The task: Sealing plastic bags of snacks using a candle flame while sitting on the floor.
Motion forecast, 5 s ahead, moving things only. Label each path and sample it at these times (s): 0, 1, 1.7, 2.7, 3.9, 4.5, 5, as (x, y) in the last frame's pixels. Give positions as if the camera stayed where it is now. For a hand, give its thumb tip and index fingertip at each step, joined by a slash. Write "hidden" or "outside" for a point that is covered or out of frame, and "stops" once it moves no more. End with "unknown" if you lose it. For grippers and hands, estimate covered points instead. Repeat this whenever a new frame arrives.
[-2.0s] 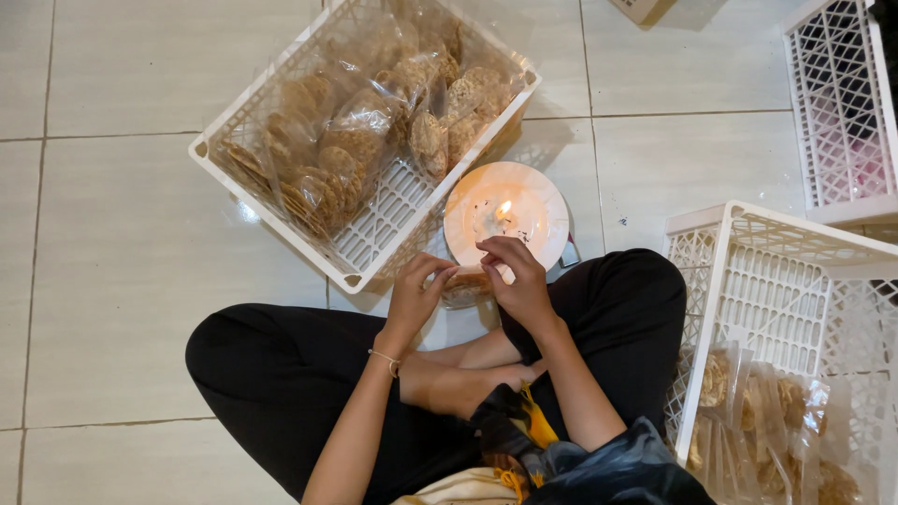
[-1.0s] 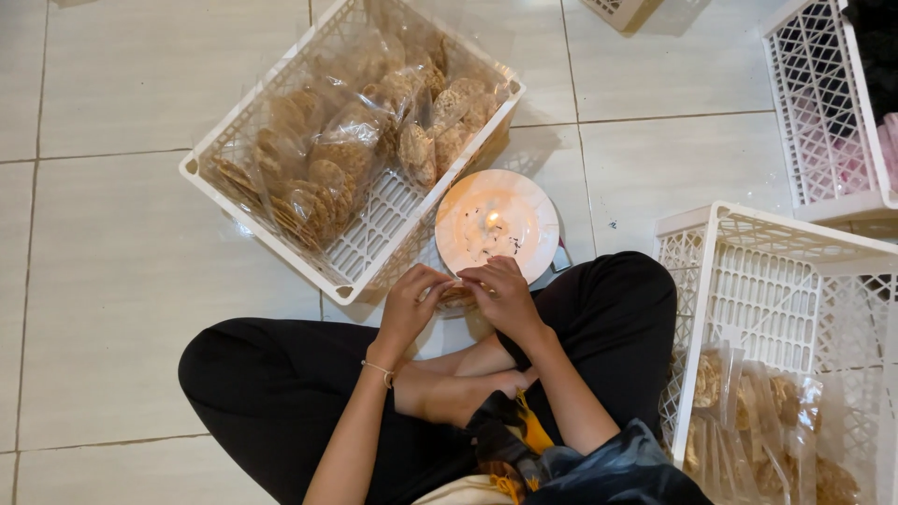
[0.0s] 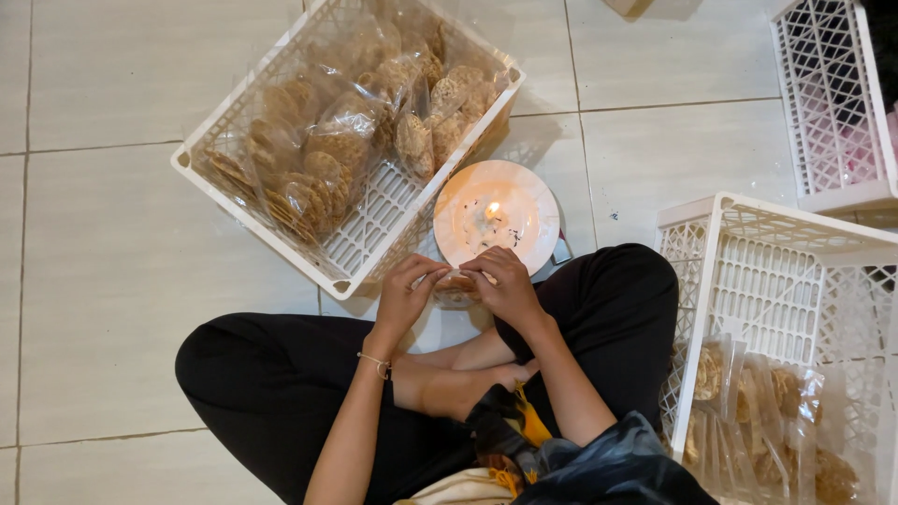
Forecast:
clear plastic bag of round crackers: (455, 288) (451, 278) (481, 274) (484, 271) (493, 271) (495, 276) (482, 278)
left hand: (447, 272)/(451, 270) (428, 247)/(428, 239) (478, 287)/(461, 275) (474, 282)/(466, 288) (481, 278)/(472, 290) (483, 280)/(469, 298) (470, 289)/(457, 302)
right hand: (467, 268)/(461, 270) (475, 243)/(465, 247) (511, 228)/(500, 233) (510, 223)/(502, 229) (525, 225)/(516, 229) (527, 229)/(519, 234) (513, 230)/(503, 235)

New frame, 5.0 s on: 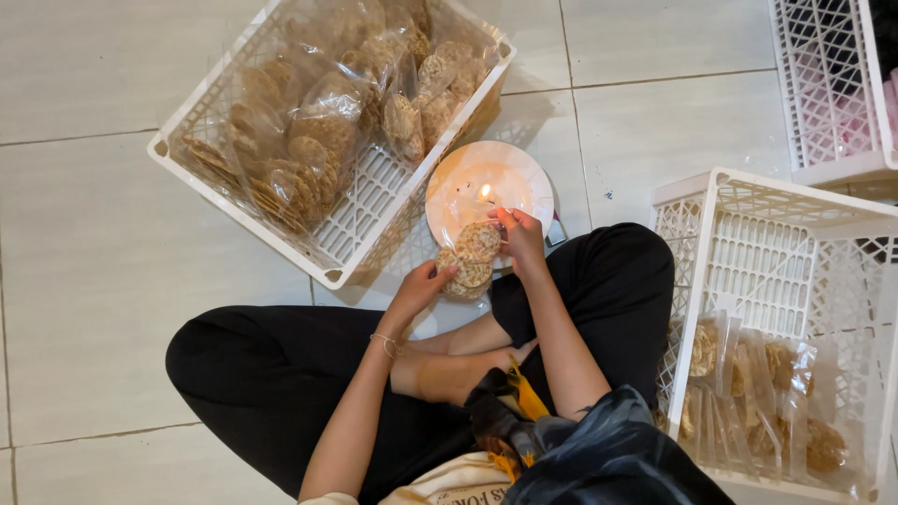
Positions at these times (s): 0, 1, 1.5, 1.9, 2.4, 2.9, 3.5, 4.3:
clear plastic bag of round crackers: (470, 258) (450, 261) (440, 266) (438, 269) (454, 276) (457, 283) stops
left hand: (458, 269)/(446, 282) (427, 231)/(429, 234) (427, 231)/(428, 236) (431, 234)/(432, 238) (448, 246)/(447, 250) (455, 253)/(451, 255) (462, 279)/(453, 251) (459, 286)/(448, 257)
right hand: (501, 208)/(490, 213) (462, 241)/(462, 241) (448, 249)/(448, 247) (448, 254)/(447, 244) (455, 254)/(453, 239) (460, 255)/(452, 228) (462, 246)/(456, 223) (470, 246)/(468, 240)

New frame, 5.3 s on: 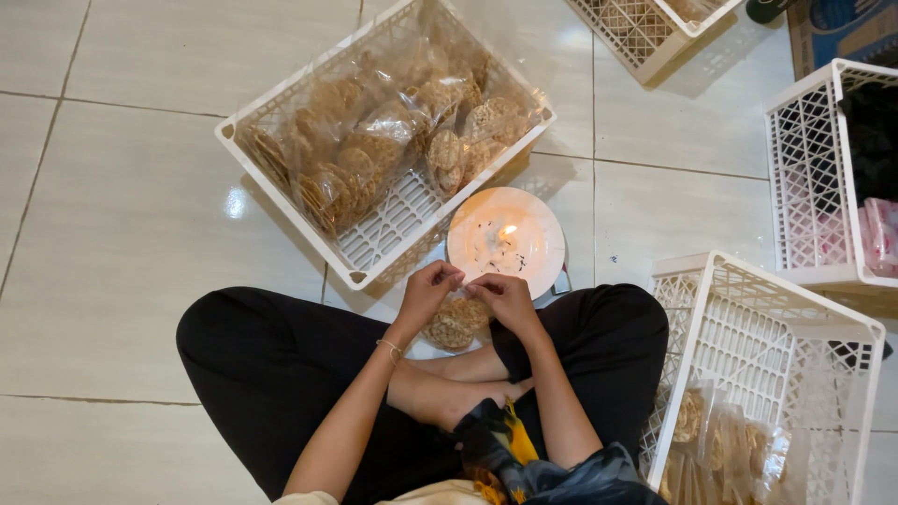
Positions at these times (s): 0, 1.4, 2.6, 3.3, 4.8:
clear plastic bag of round crackers: (456, 318) (453, 298) (480, 284) (484, 285) (489, 287)
left hand: (463, 275)/(462, 276) (434, 249)/(442, 251) (480, 282)/(468, 278) (474, 286)/(466, 286) (478, 289)/(471, 287)
right hand: (470, 290)/(468, 289) (482, 263)/(472, 268) (518, 245)/(505, 250) (520, 244)/(508, 250) (524, 249)/(513, 255)

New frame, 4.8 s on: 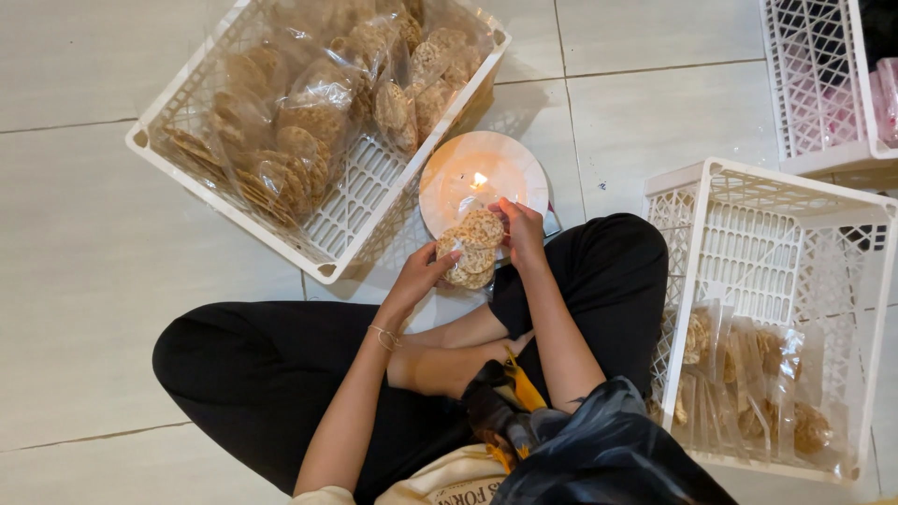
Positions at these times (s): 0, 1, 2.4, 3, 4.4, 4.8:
clear plastic bag of round crackers: (471, 245) (462, 249) (454, 280) (458, 278) (463, 247) (462, 248)
right hand: (503, 197)/(493, 205) (496, 205)/(486, 213) (459, 247)/(460, 237) (464, 246)/(462, 243) (497, 193)/(484, 206) (495, 195)/(484, 206)

